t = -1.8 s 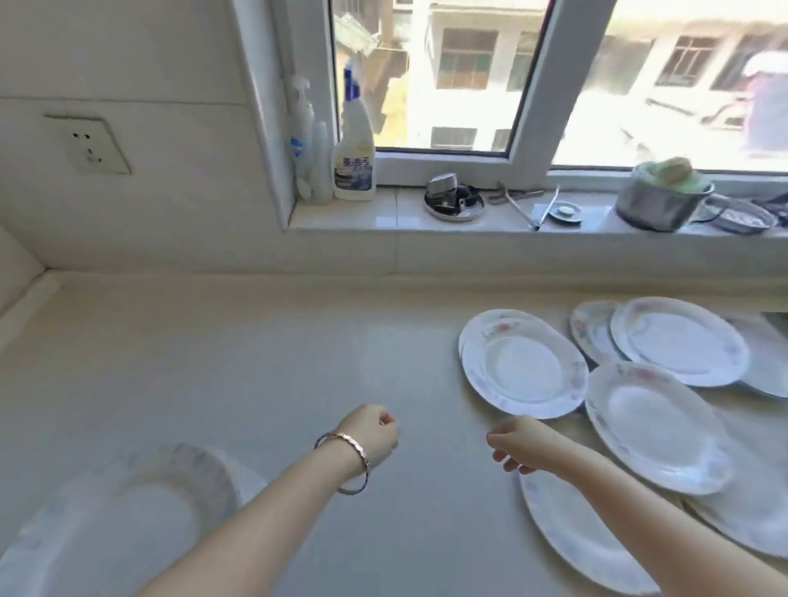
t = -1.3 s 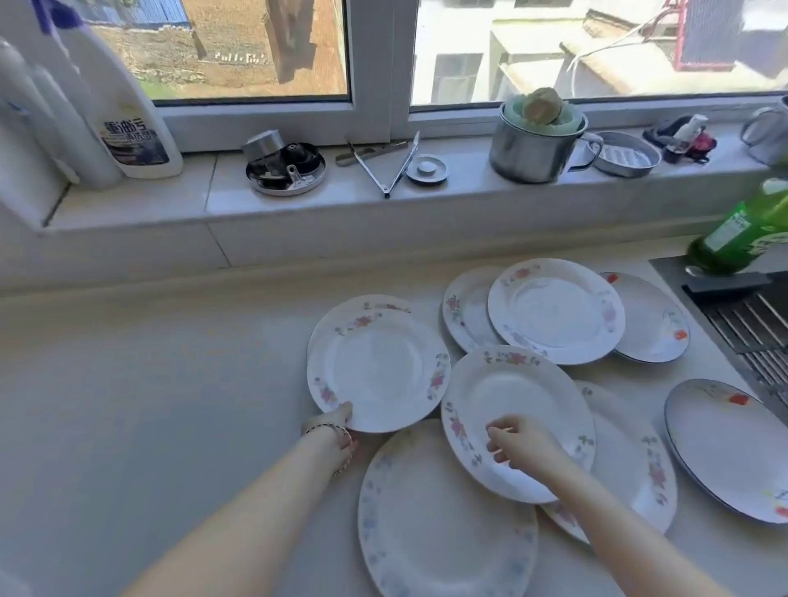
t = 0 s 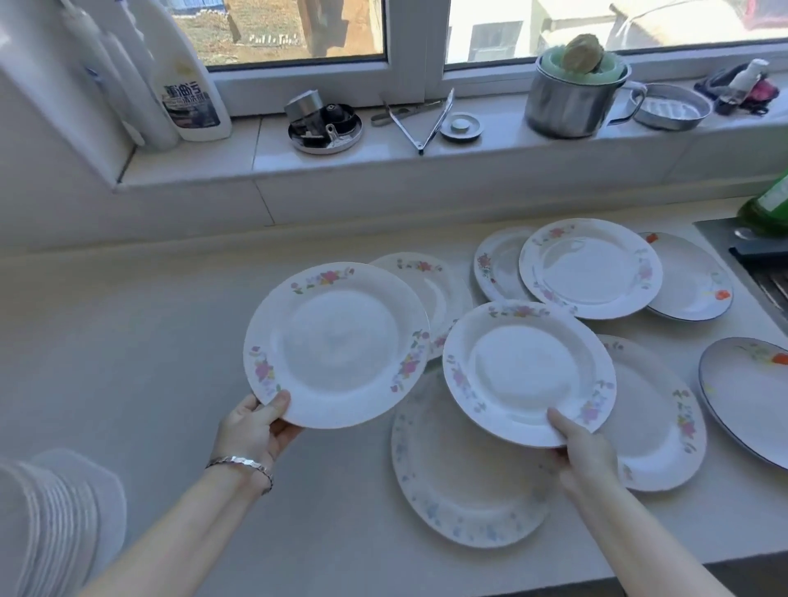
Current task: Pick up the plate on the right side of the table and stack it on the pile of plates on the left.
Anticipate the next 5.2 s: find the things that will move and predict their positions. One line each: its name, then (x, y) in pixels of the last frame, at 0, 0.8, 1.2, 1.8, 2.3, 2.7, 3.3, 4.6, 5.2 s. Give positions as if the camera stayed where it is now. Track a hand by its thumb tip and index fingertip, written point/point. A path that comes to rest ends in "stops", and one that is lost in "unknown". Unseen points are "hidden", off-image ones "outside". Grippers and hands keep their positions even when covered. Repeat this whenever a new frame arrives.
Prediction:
white plate with pink flowers: (337, 345) outside outside outside outside outside hidden hidden hidden
white plate with pink flowers: (528, 372) (43, 387) outside outside outside outside outside outside outside
white plate with blue flowers: (470, 468) (470, 468) (470, 468) (470, 468) (470, 468) (470, 468) (470, 468) (470, 468) (475, 447)
left hand: (287, 394)/(291, 382) outside outside outside outside outside outside (284, 435)/(292, 442) (351, 374)/(360, 377)
right hand: (541, 410)/(547, 405) (130, 400)/(151, 380) (110, 407)/(120, 398) (106, 403)/(110, 392) (75, 453)/(75, 443) (24, 508)/(29, 505) outside/(27, 450) (475, 444)/(557, 447) (519, 437)/(535, 443)

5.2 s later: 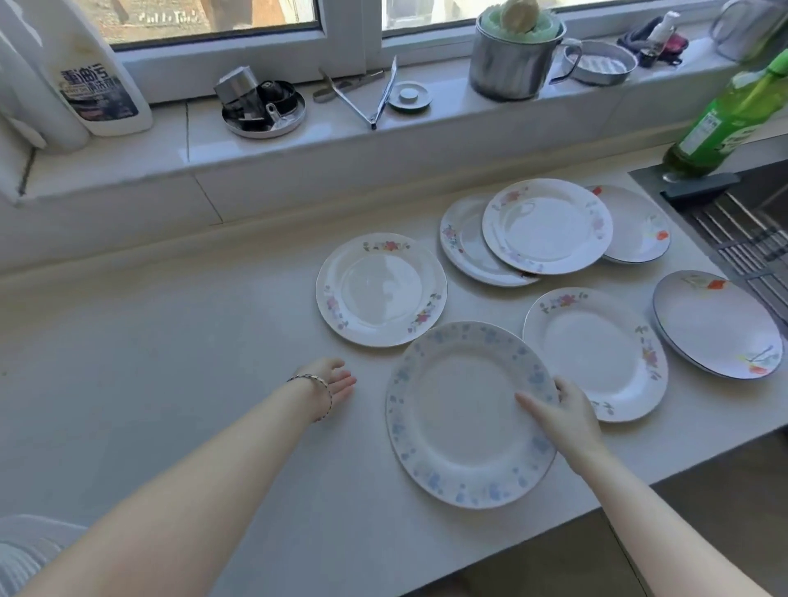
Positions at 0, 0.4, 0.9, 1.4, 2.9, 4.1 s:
white plate with pink flowers: (380, 289) (378, 283) (156, 324) outside outside hidden
white plate with blue flowers: (470, 414) (501, 366) (338, 369) (21, 459) outside outside
left hand: (341, 367)/(349, 368) (360, 319)/(356, 314) (92, 405)/(80, 399) outside outside outside
right hand: (516, 396)/(530, 399) (547, 378)/(547, 374) (430, 333)/(422, 338) (157, 386)/(168, 388) outside outside

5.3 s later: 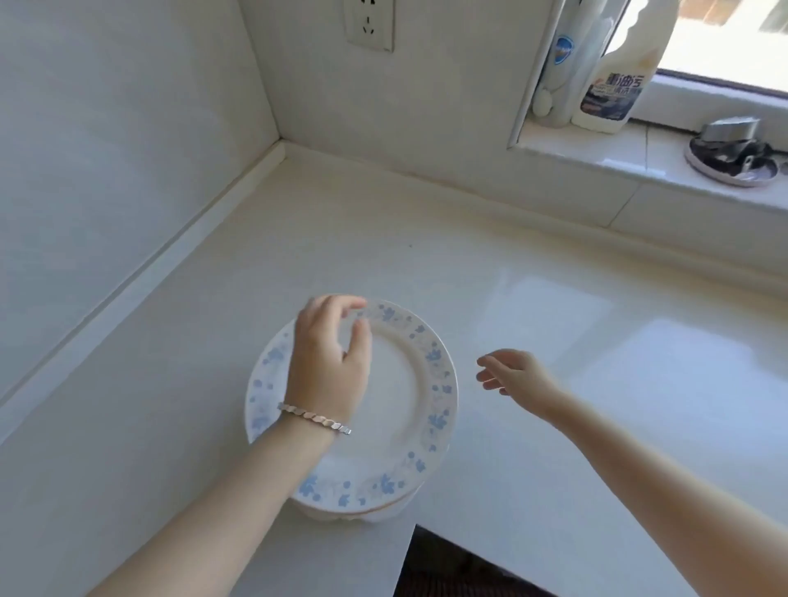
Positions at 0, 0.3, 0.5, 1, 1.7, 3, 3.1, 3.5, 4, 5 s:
white plate with orange flowers: hidden outside outside outside outside (429, 380) (382, 389) (354, 395) (351, 403) (297, 430)
white plate with pink flowers: hidden outside outside outside outside (619, 321) (584, 316) (519, 312) (517, 318) (412, 367)
left hand: (355, 318)/(368, 311) (593, 385)/(591, 397) (722, 422)/(726, 438) outside outside (359, 390)/(364, 394) (305, 406)/(312, 410) (282, 424)/(288, 426) (281, 430)/(277, 460) (252, 405)/(247, 375)
right hand: (482, 358)/(472, 367) (644, 421)/(632, 417) outside outside outside (656, 348)/(654, 353) (620, 342)/(626, 344) (556, 329)/(559, 338) (551, 333)/(554, 343) (465, 338)/(472, 351)

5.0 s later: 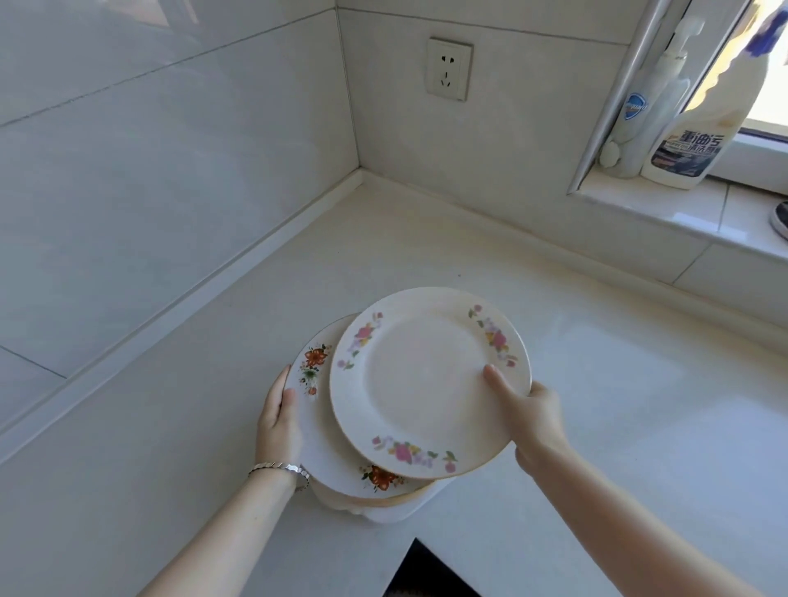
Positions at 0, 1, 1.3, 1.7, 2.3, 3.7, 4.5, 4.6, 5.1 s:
white plate with pink flowers: (430, 382) (376, 406) (374, 405) (397, 478) (397, 478) (397, 478) (397, 478) (397, 478) hidden
white plate with pink flowers: outside outside outside outside outside outside (360, 383) (363, 388) (376, 406)
blue-rimmed plate with orange tulips: outside outside outside outside outside outside (552, 333) (547, 330) (542, 333)
left hand: (290, 388)/(292, 362) (280, 377)/(307, 362) (280, 382)/(303, 364) (423, 372)/(437, 376) outside (768, 528)/outside (283, 405)/(292, 406) (288, 408)/(297, 410) (302, 419)/(294, 445)
right hand: (486, 366)/(490, 378) (438, 356)/(459, 332) (442, 352)/(452, 336) (522, 409)/(511, 412) outside outside (561, 384)/(555, 382) (557, 379)/(551, 380) (551, 381)/(545, 380)

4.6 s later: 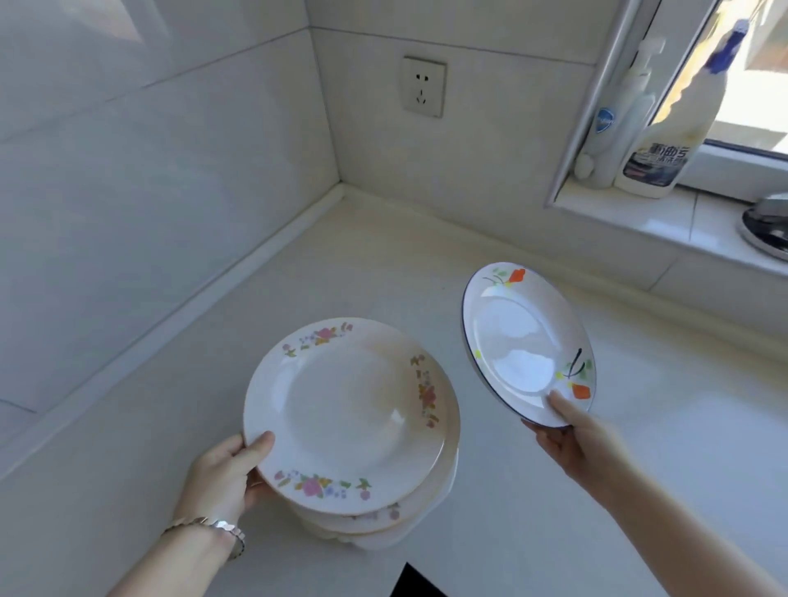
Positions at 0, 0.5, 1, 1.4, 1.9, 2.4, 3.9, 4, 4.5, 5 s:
white plate with pink flowers: (346, 415) (360, 431) (363, 431) (361, 500) stops
blue-rimmed plate with orange tulips: (528, 345) (523, 350) (517, 360) (457, 379) (369, 403) (361, 408) stops
left hand: (270, 437)/(279, 440) (284, 448)/(277, 476) (284, 448)/(266, 476) (275, 423)/(267, 394) (265, 416)/(269, 389) (247, 409)/(273, 386) outside outside outside (689, 416)/(688, 453)
right hand: (540, 394)/(534, 395) (534, 396)/(528, 395) (535, 405)/(528, 402) (508, 398)/(503, 404) (429, 410)/(423, 429) (459, 358)/(440, 354) outside outside outside outside

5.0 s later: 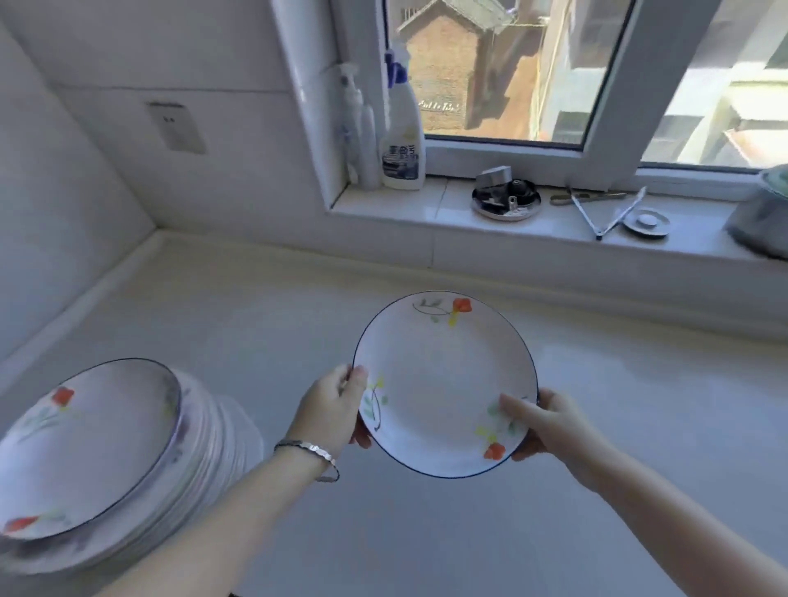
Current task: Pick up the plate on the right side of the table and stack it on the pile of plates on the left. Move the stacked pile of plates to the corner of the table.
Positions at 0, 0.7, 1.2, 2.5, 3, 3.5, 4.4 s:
blue-rimmed plate with orange tulips: (445, 384) (51, 445) (51, 451) (117, 442) (120, 376) (123, 278) (137, 245)
stack of plates: (129, 480) (129, 480) (129, 480) (138, 475) (139, 406) (137, 309) (154, 282)
left hand: (359, 366)/(364, 397) outside outside (26, 542)/(89, 547) (45, 454)/(96, 464) (65, 332)/(116, 357) (129, 349)/(131, 345)
right hand: (497, 400)/(494, 410) (165, 406)/(173, 384) (162, 404)/(180, 371) (227, 436)/(239, 446) (221, 376)/(226, 389) (194, 286)/(210, 305) (205, 320)/(199, 324)

